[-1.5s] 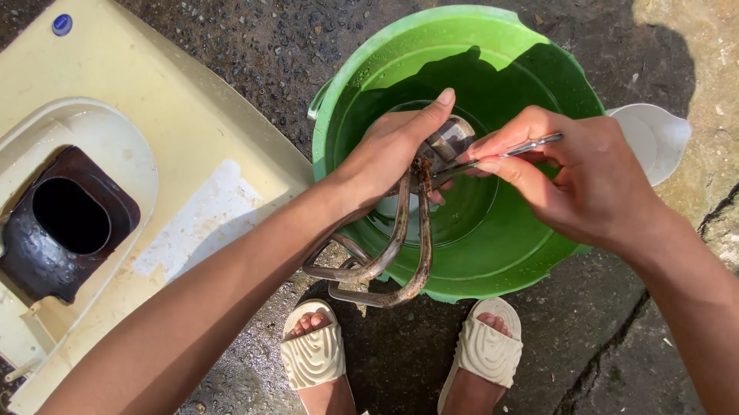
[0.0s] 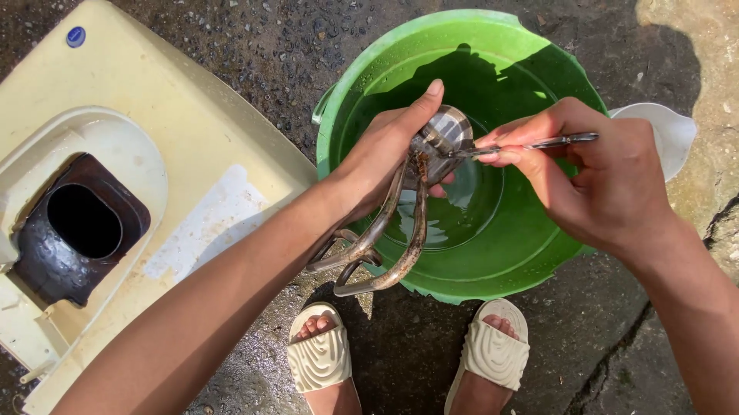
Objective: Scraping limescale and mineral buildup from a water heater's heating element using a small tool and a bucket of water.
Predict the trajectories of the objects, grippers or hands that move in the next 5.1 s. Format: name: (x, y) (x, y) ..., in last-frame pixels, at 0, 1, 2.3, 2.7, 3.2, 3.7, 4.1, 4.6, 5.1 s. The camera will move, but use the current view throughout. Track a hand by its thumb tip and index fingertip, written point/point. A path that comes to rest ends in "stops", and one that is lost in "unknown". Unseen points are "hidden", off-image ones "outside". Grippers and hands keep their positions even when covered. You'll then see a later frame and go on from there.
thin metal scraping tool: (525, 145) (511, 181) (498, 221) (487, 213) (490, 216) (491, 215) (487, 190) (452, 161) (441, 157)
left hand: (438, 87)/(463, 139) (433, 83)/(465, 137) (436, 93)/(469, 137) (433, 91)/(467, 136) (437, 90)/(467, 140) (430, 85)/(463, 135) (419, 78)/(460, 121) (412, 79)/(439, 113) (418, 85)/(445, 120)
right hand: (501, 159)/(514, 145) (499, 186)/(501, 185) (487, 219)/(501, 227) (478, 212)/(486, 216) (481, 215)/(492, 220) (485, 216)/(500, 228) (498, 206)/(508, 195) (477, 182)/(454, 157) (468, 180)/(448, 158)

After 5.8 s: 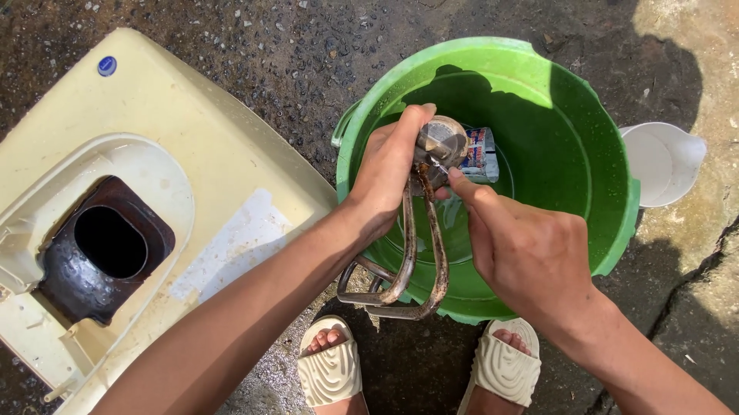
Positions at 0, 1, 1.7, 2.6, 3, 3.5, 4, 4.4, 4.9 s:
metal heating element with oval flange: (425, 210) (426, 214) (428, 214) (428, 212) (429, 211) (429, 211) (427, 209) (417, 209) (405, 207)
thin metal scraping tool: (450, 175) (446, 173) (442, 170) (445, 172) (437, 167) (437, 165) (448, 171) (548, 191) (543, 180)
left hand: (424, 108)/(451, 135) (418, 116)/(451, 144) (415, 113)/(444, 143) (420, 111)/(444, 141) (421, 116)/(440, 146) (423, 116)/(447, 142) (418, 109)/(448, 136) (413, 107)/(445, 138) (409, 157)/(403, 152)
right hand: (480, 201)/(459, 178) (475, 202)/(456, 174) (464, 192)/(453, 175) (473, 202)/(455, 174) (465, 194)/(449, 166) (471, 195)/(452, 171) (480, 199)/(460, 173) (568, 205)/(561, 196) (551, 194)/(542, 173)

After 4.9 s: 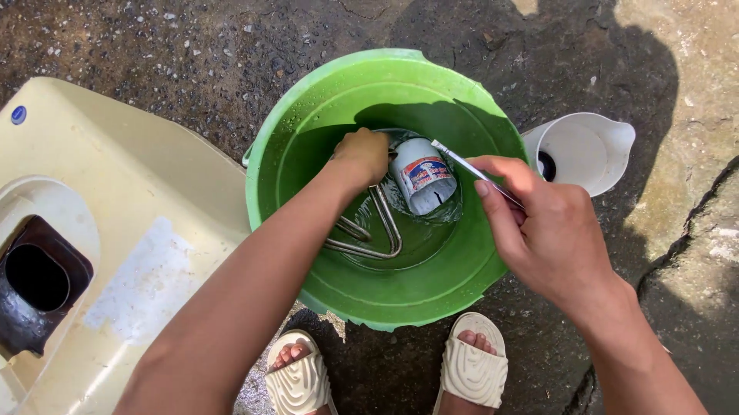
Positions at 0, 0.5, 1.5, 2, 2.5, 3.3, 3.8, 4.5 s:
metal heating element with oval flange: (381, 210) (395, 233) (327, 151) (378, 211) (438, 200) (416, 238) (422, 239) (412, 256)
thin metal scraping tool: (479, 175) (479, 159) (456, 142) (407, 132) (417, 146) (429, 159) (434, 151) (444, 158)
left hand: (379, 160)/(375, 155) (383, 168)/(379, 149) (254, 124)/(233, 89) (350, 169)/(347, 120) (346, 158)/(373, 146) (346, 156)/(371, 155) (340, 156)/(375, 147) (364, 158)/(375, 147)
right hand: (488, 189)/(476, 168) (488, 179)/(497, 150) (434, 185)/(413, 166) (378, 156)/(375, 153) (381, 150)/(418, 186) (394, 153)/(429, 191) (407, 144)/(436, 183) (414, 165)/(418, 161)

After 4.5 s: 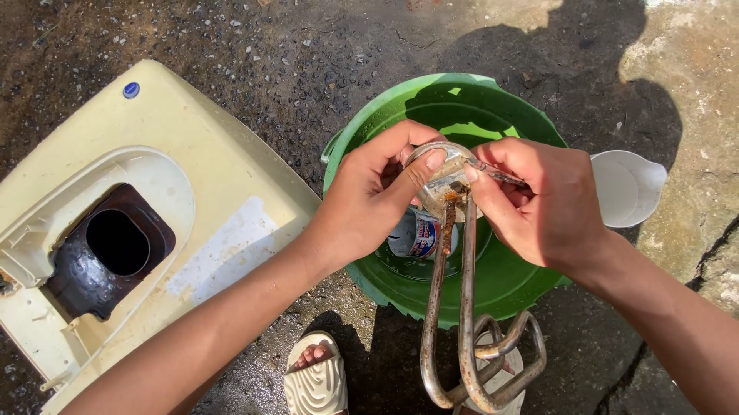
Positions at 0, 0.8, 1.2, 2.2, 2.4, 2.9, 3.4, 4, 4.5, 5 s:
metal heating element with oval flange: (464, 254) (454, 215) (454, 164) (460, 176) (459, 175) (453, 177) (430, 177) (431, 173) (436, 177) (406, 189)
thin metal scraping tool: (499, 174) (502, 193) (504, 230) (492, 266) (513, 264) (533, 179) (518, 165) (506, 171) (501, 195) (541, 181)
left hand: (439, 163)/(446, 156) (420, 161)/(418, 144) (411, 177)/(423, 123) (425, 198)/(444, 152) (419, 200)/(435, 149) (420, 199)/(439, 154) (411, 172)/(426, 137) (392, 149)/(420, 142) (392, 144)/(420, 147) (391, 173)/(400, 160)
right hand: (470, 178)/(475, 174) (484, 175)/(486, 158) (483, 168)/(490, 177) (463, 203)/(478, 222) (460, 228)/(473, 223) (490, 197)/(479, 186) (474, 194)/(465, 182) (517, 182)/(478, 169) (510, 212)/(494, 193) (538, 192)/(528, 173)

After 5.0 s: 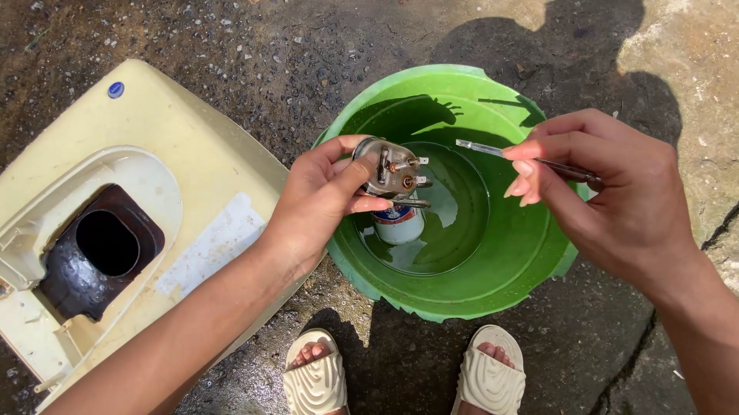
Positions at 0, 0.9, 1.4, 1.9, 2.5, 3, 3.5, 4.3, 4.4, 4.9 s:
metal heating element with oval flange: (393, 176) (383, 183) (385, 185) (390, 185) (391, 182) (393, 180) (395, 166) (400, 131) (402, 123) (397, 129)
thin metal scraping tool: (529, 161) (486, 173) (496, 198) (498, 214) (453, 213) (463, 205) (479, 186) (517, 124) (507, 138) (508, 106)
left hand: (377, 160)/(386, 147) (364, 177)/(378, 143) (370, 179)/(384, 144) (374, 179)/(388, 144) (377, 177)/(391, 142) (381, 173)/(395, 137) (378, 158)/(391, 119) (371, 96)/(385, 73) (372, 89)/(385, 62) (314, 6)/(346, 16)
right hand: (526, 174)/(515, 154) (514, 182)/(509, 167) (522, 181)/(514, 212) (516, 208)/(517, 225) (456, 219)/(459, 223) (482, 213)/(478, 220) (496, 182)/(496, 198) (520, 91)/(502, 98) (500, 107)/(479, 121) (473, 126)/(466, 112)

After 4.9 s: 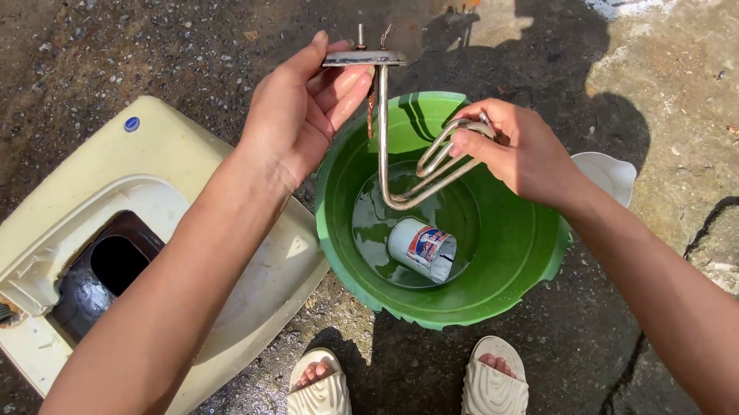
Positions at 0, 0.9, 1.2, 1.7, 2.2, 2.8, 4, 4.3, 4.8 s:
metal heating element with oval flange: (390, 144) (413, 152) (422, 161) (479, 235) (434, 176) (448, 177) (414, 149) (422, 157) (329, 141)
thin metal scraping tool: (486, 122) (495, 209) (498, 218) (500, 184) (524, 178) (435, 211) (468, 200) (444, 249) (379, 208)
left hand: (317, 41)/(343, 48) (349, 125)/(368, 137) (356, 140)/(370, 153) (408, 251)/(424, 223) (399, 194)/(395, 151) (395, 199)/(397, 176) (404, 187)/(393, 166) (405, 195)/(379, 192) (339, 157)/(319, 159)
right hand: (457, 139)/(450, 128) (472, 172)/(441, 195) (482, 171)/(457, 187) (509, 109)/(483, 173) (543, 138)/(503, 145) (449, 210)/(449, 209) (441, 206)/(443, 194) (425, 244)/(426, 233) (375, 214)/(371, 198)

